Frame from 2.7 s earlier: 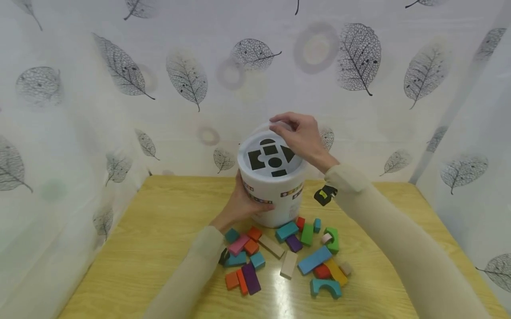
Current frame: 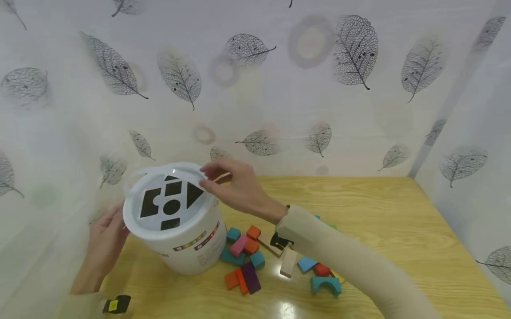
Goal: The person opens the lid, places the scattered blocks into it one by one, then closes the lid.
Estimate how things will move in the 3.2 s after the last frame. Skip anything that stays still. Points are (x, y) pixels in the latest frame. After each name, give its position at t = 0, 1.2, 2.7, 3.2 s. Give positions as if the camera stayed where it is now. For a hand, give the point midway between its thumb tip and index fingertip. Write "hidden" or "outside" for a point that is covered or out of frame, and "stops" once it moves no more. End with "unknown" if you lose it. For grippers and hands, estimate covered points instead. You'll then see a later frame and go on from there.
left hand: (132, 202) (132, 203) (160, 232) (170, 237)
right hand: (199, 179) (216, 202) (209, 173) (200, 176)

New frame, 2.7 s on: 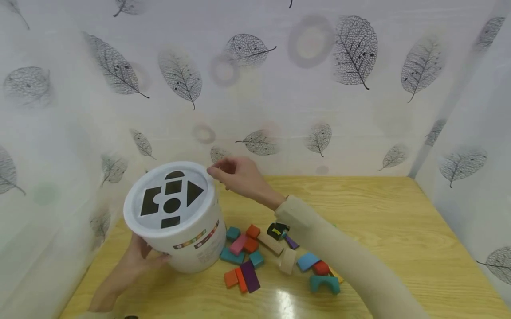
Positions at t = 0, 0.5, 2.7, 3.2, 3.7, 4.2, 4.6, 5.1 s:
white shape-sorter lid: (168, 199) (168, 199) hidden (359, 196) (363, 207) (364, 211) stops
teal arch block: (324, 283) (324, 283) (324, 283) (324, 283) (324, 283) (324, 283) (324, 283) (316, 270)
left hand: (160, 231) (171, 236) (165, 234) stops

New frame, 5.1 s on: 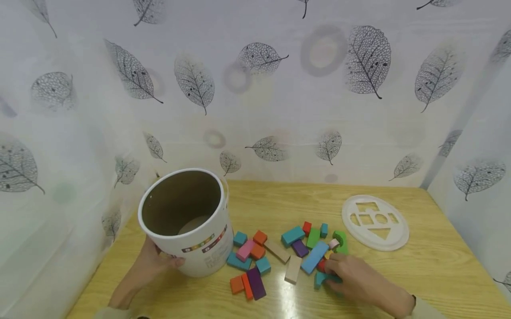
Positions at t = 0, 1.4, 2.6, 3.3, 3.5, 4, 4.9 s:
teal arch block: (324, 279) (288, 230) (222, 185) (185, 186) (183, 184) hidden hidden
right hand: (327, 285) (289, 226) (224, 181) (185, 180) (183, 180) (191, 182) (293, 219)

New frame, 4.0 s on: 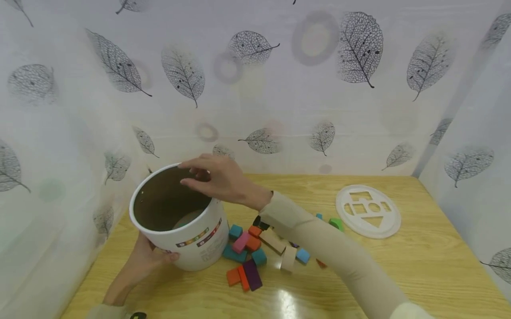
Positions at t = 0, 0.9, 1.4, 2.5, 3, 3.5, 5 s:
long light blue block: (303, 255) (303, 255) (309, 247) (307, 235) (293, 227) (283, 214) (184, 177)
right hand: (182, 177) (287, 211) (311, 241) (302, 239) (289, 229) (278, 216) (182, 183)

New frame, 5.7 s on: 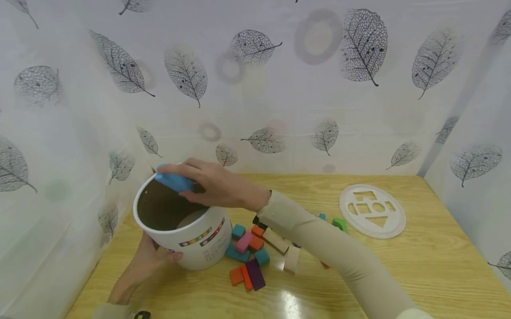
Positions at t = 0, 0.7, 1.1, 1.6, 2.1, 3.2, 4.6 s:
red cylinder block: (325, 264) (325, 264) (325, 264) (325, 264) (327, 258) (299, 226) (248, 179)
right hand: (170, 185) (206, 181) (276, 209) (317, 255) (324, 264) (296, 232) (249, 185)

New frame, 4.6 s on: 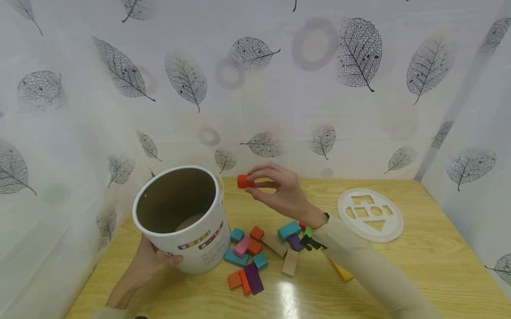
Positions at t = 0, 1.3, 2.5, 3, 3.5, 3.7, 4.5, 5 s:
red cylinder block: (246, 181) (188, 185) hidden hidden hidden hidden hidden hidden
teal arch block: (289, 230) (289, 230) (289, 230) (288, 230) (284, 223) (284, 223) (279, 200) (279, 176)
right hand: (248, 188) (188, 191) (263, 193) (283, 233) (278, 227) (278, 227) (274, 205) (279, 178)

